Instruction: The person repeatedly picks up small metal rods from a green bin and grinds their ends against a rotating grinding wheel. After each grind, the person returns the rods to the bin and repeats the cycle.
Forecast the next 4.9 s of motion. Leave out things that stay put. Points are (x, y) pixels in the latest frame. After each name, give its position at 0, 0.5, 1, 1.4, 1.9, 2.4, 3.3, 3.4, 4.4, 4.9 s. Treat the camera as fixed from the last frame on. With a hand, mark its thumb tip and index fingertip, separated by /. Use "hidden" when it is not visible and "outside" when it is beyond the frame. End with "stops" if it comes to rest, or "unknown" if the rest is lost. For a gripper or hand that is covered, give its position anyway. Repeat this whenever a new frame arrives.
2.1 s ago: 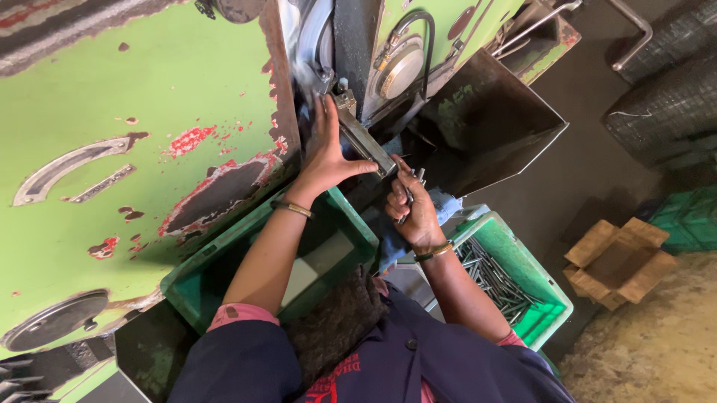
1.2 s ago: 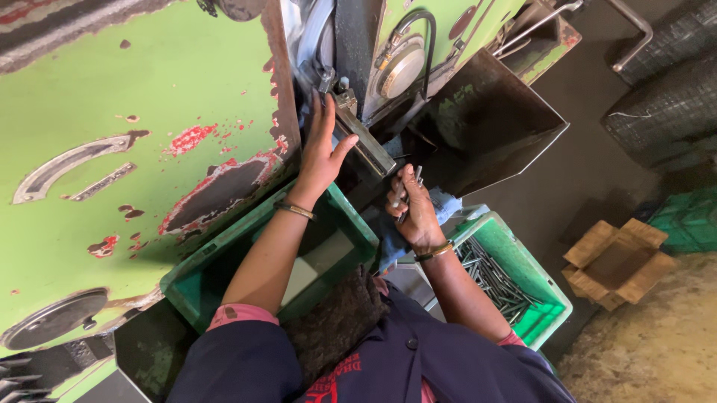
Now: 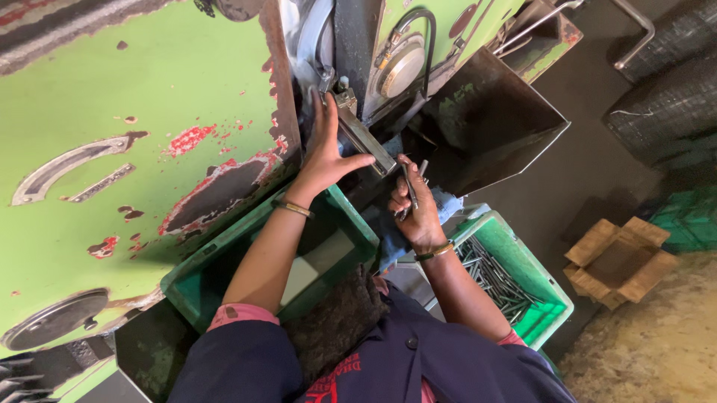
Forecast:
left hand: (372, 159)/(327, 90) (361, 143)/(326, 93) (371, 164)/(325, 94) (357, 140)/(326, 96) (374, 167)/(324, 94) (360, 143)/(326, 95) (359, 143)/(326, 96) (351, 130)/(326, 92) (358, 143)/(326, 95) (372, 161)/(327, 95)
right hand: (416, 167)/(401, 159) (414, 167)/(404, 175) (404, 177)/(400, 184) (413, 168)/(401, 167) (414, 168)/(403, 161) (416, 169)/(406, 172) (414, 168)/(401, 167) (414, 168)/(402, 160) (414, 171)/(405, 179) (410, 172)/(399, 181)

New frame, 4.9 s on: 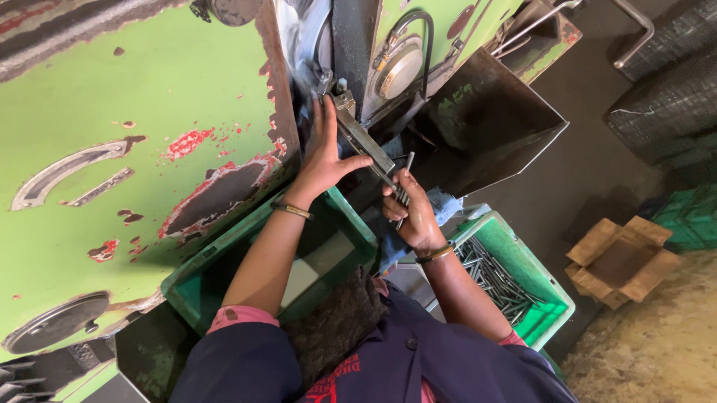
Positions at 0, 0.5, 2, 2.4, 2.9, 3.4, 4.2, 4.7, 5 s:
left hand: (371, 161)/(324, 95) (348, 129)/(325, 93) (371, 162)/(324, 95) (352, 130)/(323, 93) (366, 152)/(324, 94) (353, 140)/(326, 97) (353, 138)/(324, 97) (371, 162)/(323, 93) (362, 148)/(325, 95)
right hand: (408, 172)/(398, 181) (414, 168)/(397, 156) (405, 174)/(401, 186) (412, 173)/(408, 172) (420, 171)/(411, 164) (414, 172)/(402, 154) (411, 173)/(406, 165) (414, 171)/(412, 157) (420, 168)/(410, 166)

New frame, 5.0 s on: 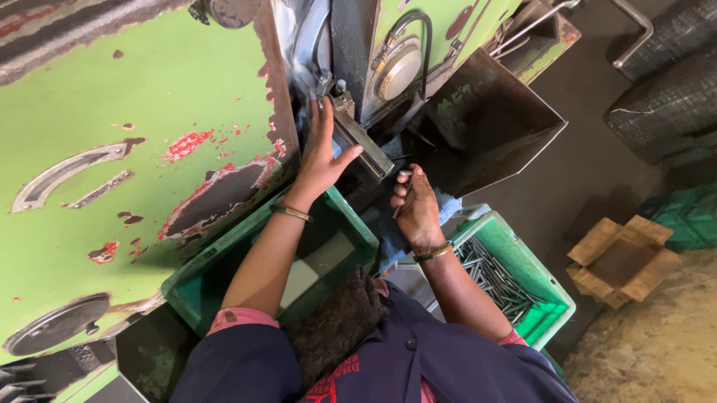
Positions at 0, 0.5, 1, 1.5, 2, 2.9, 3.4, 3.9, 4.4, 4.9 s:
bunch of small metal rods: (403, 193) (396, 200) (394, 197) (408, 179) (407, 174) hidden hidden hidden hidden hidden
left hand: (361, 148)/(324, 96) (366, 156)/(324, 97) (352, 138)/(324, 98) (373, 169)/(320, 96) (358, 145)/(322, 95) (362, 150)/(324, 96) (371, 169)/(322, 96) (359, 145)/(325, 96) (349, 138)/(327, 101) (373, 141)/(369, 104)
right hand: (419, 168)/(410, 166) (396, 184)/(398, 182) (402, 178)/(407, 166) (415, 173)/(419, 159) (417, 170)/(404, 161) (411, 172)/(392, 156) (412, 173)/(392, 160) (413, 172)/(393, 161) (424, 183)/(403, 163) (488, 241)/(482, 227)

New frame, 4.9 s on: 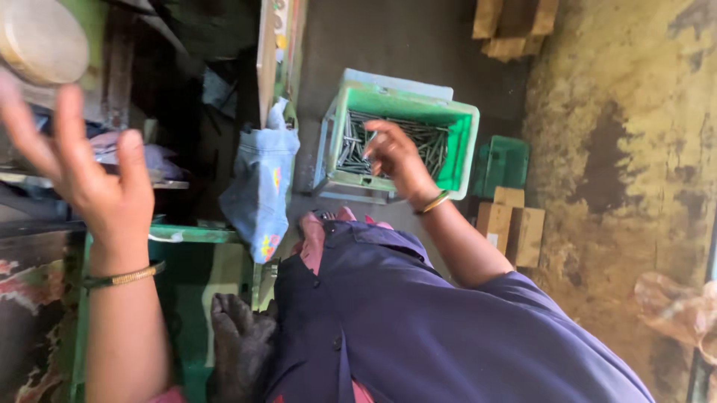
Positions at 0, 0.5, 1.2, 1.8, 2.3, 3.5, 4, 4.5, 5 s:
bunch of small metal rods: hidden hidden hidden hidden (415, 172) (409, 174) (322, 146) (266, 140) (275, 140)
left hand: (135, 133)/(74, 93) (356, 174)/(371, 159) (346, 175)/(357, 162) (350, 176)/(361, 162) (349, 177)/(360, 162) (364, 171)/(376, 158) (121, 72)/(102, 50) (179, 127)/(102, 103) (178, 121)/(99, 97)
right hand: (381, 141)/(371, 129) (404, 190)/(404, 149) (403, 196)/(399, 159) (406, 184)/(404, 163) (415, 180)/(421, 155) (402, 168)/(397, 170) (316, 149)/(282, 128) (253, 141)/(257, 141) (260, 124)/(247, 119)

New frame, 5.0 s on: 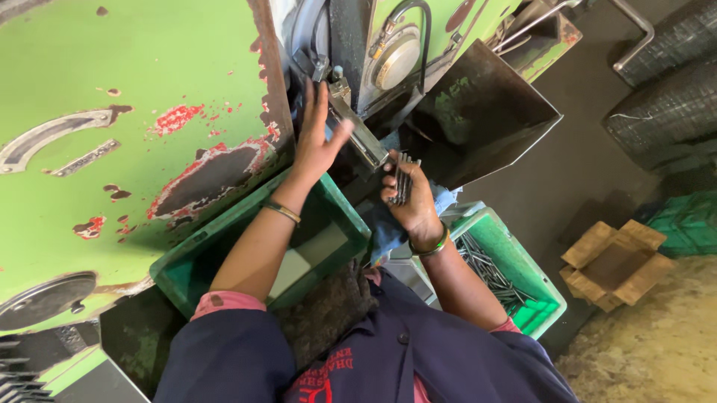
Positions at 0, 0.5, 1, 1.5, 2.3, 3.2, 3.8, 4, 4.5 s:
left hand: (351, 124)/(321, 78) (351, 133)/(322, 82) (355, 135)/(318, 79) (361, 148)/(319, 82) (353, 133)/(320, 85) (365, 147)/(320, 83) (371, 160)/(321, 86) (366, 146)/(323, 83) (352, 126)/(324, 84)
right hand: (401, 163)/(393, 154) (403, 165)/(399, 156) (396, 164)/(385, 177) (399, 163)/(389, 170) (416, 158)/(404, 150) (400, 166)/(394, 174) (401, 166)/(391, 152) (403, 165)/(392, 154) (404, 165)/(398, 174)

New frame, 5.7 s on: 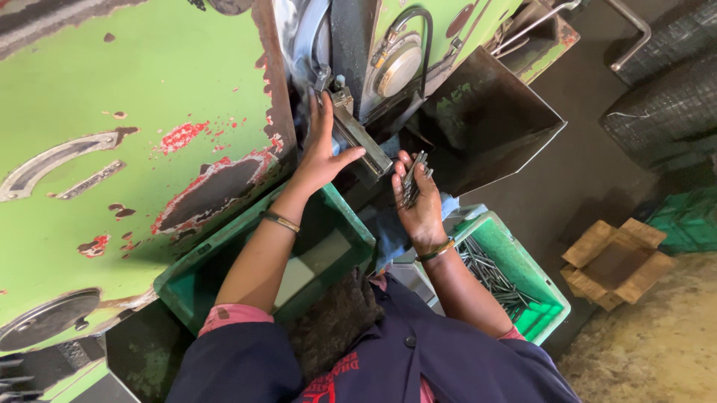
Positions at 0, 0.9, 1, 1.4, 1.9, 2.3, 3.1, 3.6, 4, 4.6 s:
bunch of small metal rods: (413, 179) (398, 182) (399, 183) (402, 182) (402, 182) (402, 182) (403, 186) (403, 184) (406, 185) (392, 188)
left hand: (364, 152)/(322, 89) (372, 165)/(321, 90) (371, 163)/(322, 90) (347, 124)/(321, 89) (365, 151)/(321, 85) (354, 138)/(321, 91) (356, 140)/(321, 92) (369, 164)/(319, 91) (357, 143)/(322, 90) (366, 157)/(321, 91)
right hand: (423, 165)/(411, 156) (399, 176)/(391, 155) (401, 174)/(390, 154) (407, 168)/(391, 152) (405, 168)/(390, 158) (409, 168)/(395, 166) (408, 165)/(397, 158) (408, 167)/(400, 152) (411, 165)/(396, 166) (401, 174)/(399, 183)

